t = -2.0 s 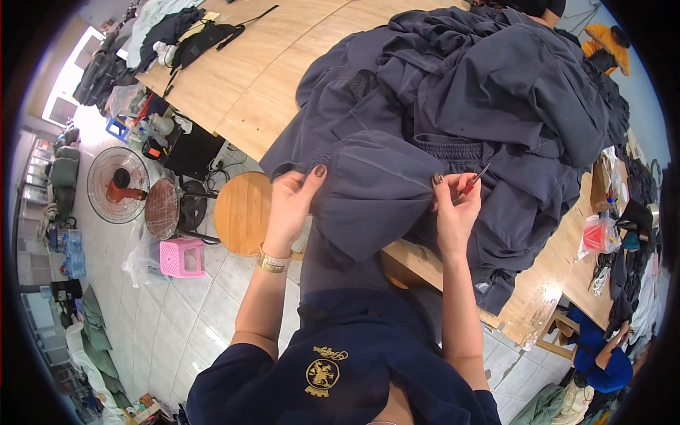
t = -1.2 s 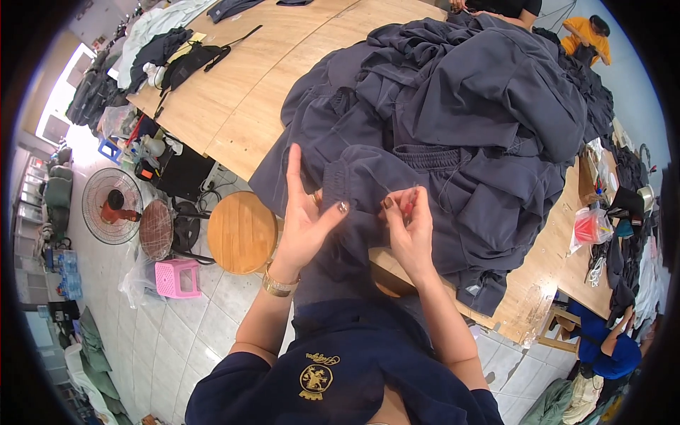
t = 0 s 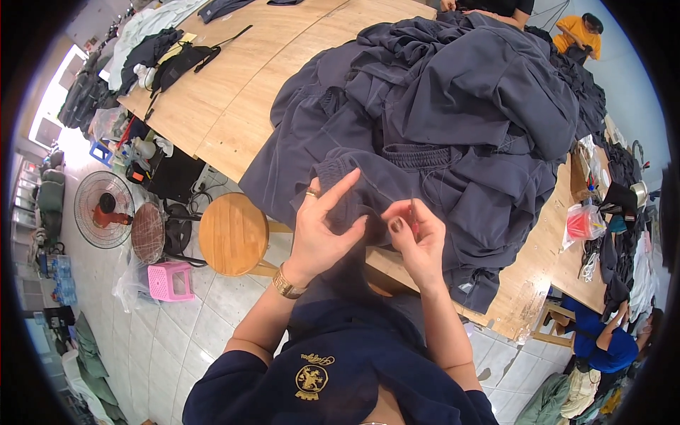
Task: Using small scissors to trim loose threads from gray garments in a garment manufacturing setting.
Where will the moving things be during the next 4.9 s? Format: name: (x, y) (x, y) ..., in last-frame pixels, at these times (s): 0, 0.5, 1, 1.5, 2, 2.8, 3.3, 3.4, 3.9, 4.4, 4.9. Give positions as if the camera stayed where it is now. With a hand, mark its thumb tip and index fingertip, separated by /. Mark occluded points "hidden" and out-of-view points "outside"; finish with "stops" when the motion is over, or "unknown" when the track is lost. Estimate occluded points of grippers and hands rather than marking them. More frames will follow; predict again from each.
small red-handled thread snips: (412, 217) (382, 223) (380, 223) (382, 218) (405, 205) (417, 194) (421, 199) (410, 202) (416, 191) (380, 211) (377, 211)
gray elastic-waist shorts: (356, 197) (357, 197) (357, 197) (357, 195) (359, 197) (340, 205) (352, 206) (352, 205) (352, 207) (343, 208) (338, 209)
left hand: (359, 221)/(359, 176) (358, 221)/(359, 175) (358, 222)/(361, 177) (360, 221)/(360, 177) (343, 215)/(346, 171) (350, 204)/(357, 179) (357, 197)/(357, 186) (358, 200)/(358, 185) (363, 205)/(366, 183) (350, 196)/(360, 183) (352, 199)/(362, 187)
right hand: (385, 219)/(386, 216) (373, 230)/(391, 228) (371, 230)/(391, 228) (375, 226)/(392, 224) (400, 212)/(408, 213) (398, 206)/(410, 206) (389, 208)/(403, 202) (384, 207)/(397, 197) (388, 199)/(402, 194) (372, 221)/(385, 224) (370, 219)/(386, 220)

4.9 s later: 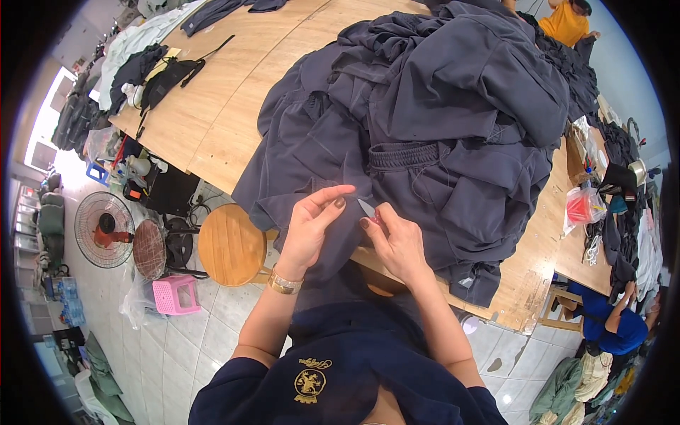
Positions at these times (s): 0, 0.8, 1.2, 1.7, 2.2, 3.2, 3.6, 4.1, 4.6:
small red-handled thread snips: (371, 212) (391, 200) (391, 202) (372, 210) (407, 196) (456, 207) (389, 220) (335, 276) (354, 282)
gray elastic-waist shorts: (331, 212) (342, 211) (341, 212) (341, 212) (339, 211) (352, 205) (337, 209) (334, 221) (339, 222)
left hand: (345, 202)/(355, 189) (357, 211)/(364, 195) (354, 205)/(351, 199) (353, 203)/(350, 200) (327, 192)/(337, 185) (313, 229)/(317, 221) (329, 236)/(332, 219) (321, 218)/(321, 207) (351, 191)/(349, 203)
right hand: (365, 221)/(381, 220) (379, 206)/(383, 199) (386, 208)/(385, 216) (365, 219)/(377, 224) (394, 199)/(395, 204) (431, 210)/(441, 207) (382, 222)/(389, 213) (340, 275)/(341, 266) (352, 286)/(359, 274)

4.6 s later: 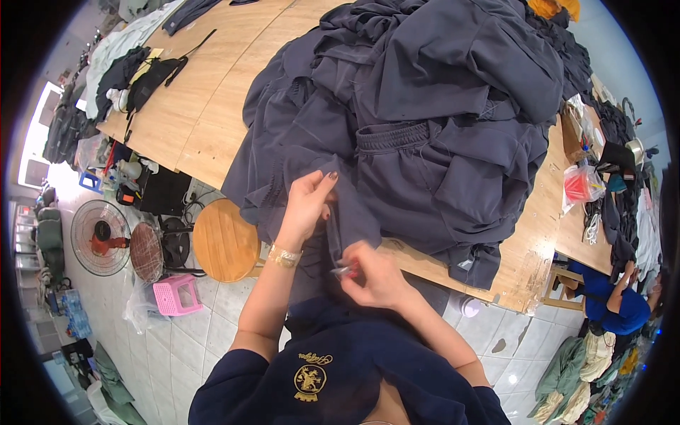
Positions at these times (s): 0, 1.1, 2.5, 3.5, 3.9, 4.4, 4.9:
small red-handled thread snips: (346, 271) (398, 219) (382, 224) (365, 229) (387, 222) (376, 222) (378, 215)
left hand: (338, 177)/(336, 190) (341, 207)/(353, 209) (340, 208)/(351, 209) (347, 211)/(351, 209) (342, 208)/(349, 204) (342, 209)/(347, 202) (348, 212)/(358, 210)
right hand: (345, 275)/(351, 263) (389, 227)/(397, 227) (375, 229)/(389, 233) (370, 226)/(371, 209) (376, 230)/(386, 225) (368, 231)/(383, 228) (366, 223)/(384, 216)

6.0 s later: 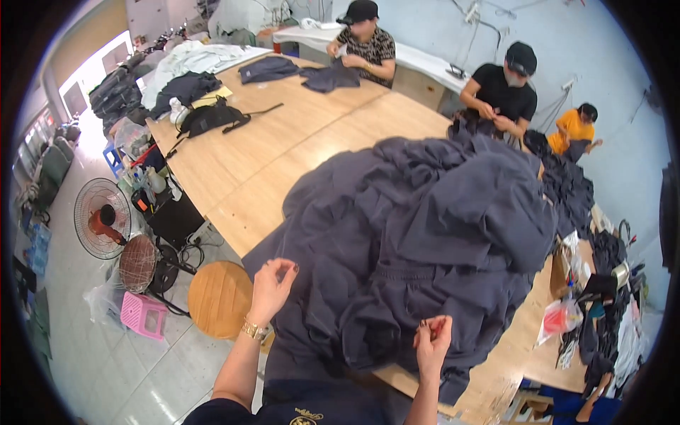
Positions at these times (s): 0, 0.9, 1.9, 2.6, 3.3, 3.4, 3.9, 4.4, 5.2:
small red-handled thread snips: (435, 333) (417, 330) (429, 329) (427, 332) (387, 331) (389, 333) (385, 334) (383, 334) (414, 335)
gray elastic-waist shorts: (345, 317) (362, 324) (354, 328) (351, 323) (352, 309) (354, 310) (352, 311) (348, 312) (364, 318)
left hand: (298, 270)/(293, 267) (360, 325)/(357, 303) (360, 359)/(374, 337) (327, 294)/(322, 282) (343, 295)/(333, 288) (343, 299)/(334, 291) (343, 299)/(335, 295) (344, 310)/(331, 307) (373, 323)/(363, 316)
right hand: (423, 322)/(430, 327) (386, 338)/(405, 337) (405, 322)/(415, 335) (401, 323)/(414, 335) (367, 325)/(383, 339) (366, 327)/(383, 341) (361, 329)/(376, 341) (360, 329)/(373, 341) (388, 327)/(401, 342)

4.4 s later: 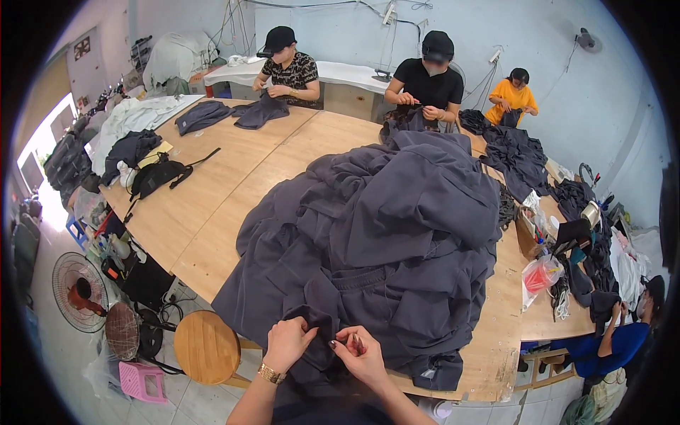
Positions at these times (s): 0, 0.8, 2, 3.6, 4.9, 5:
small red-handled thread snips: (357, 344) (386, 339) (430, 314) stops
gray elastic-waist shorts: (319, 333) (332, 334) (342, 336) stops
left hand: (316, 331)/(303, 331) (340, 337)/(330, 333) outside outside outside/(408, 421) outside/(406, 420)
right hand: (333, 345)/(349, 354) (359, 337)/(375, 348) (409, 317)/(421, 324) stops

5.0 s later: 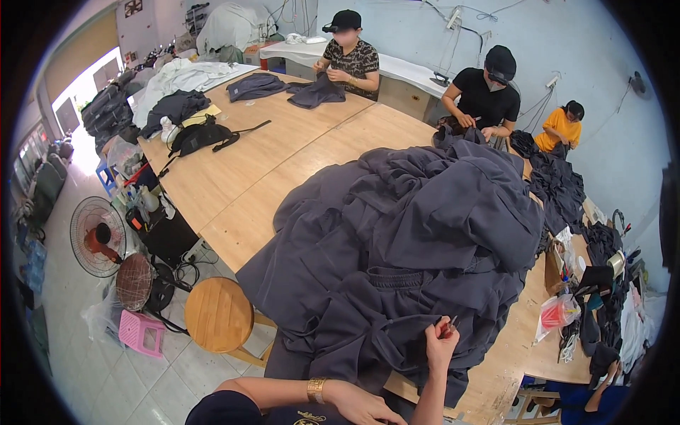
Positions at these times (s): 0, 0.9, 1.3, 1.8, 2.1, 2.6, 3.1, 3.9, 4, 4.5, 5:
gray elastic-waist shorts: (361, 335) (363, 327) (365, 328) (362, 331) (358, 329) (360, 339) (362, 339) (359, 333) (358, 334) (363, 338) (375, 338)
left hand: outside (392, 406)/(410, 383) (189, 259)/(184, 230) (90, 292)/(83, 295) (266, 380)/(268, 388) (302, 329)/(298, 327) (96, 330)/(84, 263) (204, 374)/(160, 282) (230, 388)/(177, 306) (375, 344)/(361, 274) (365, 327)/(357, 315)

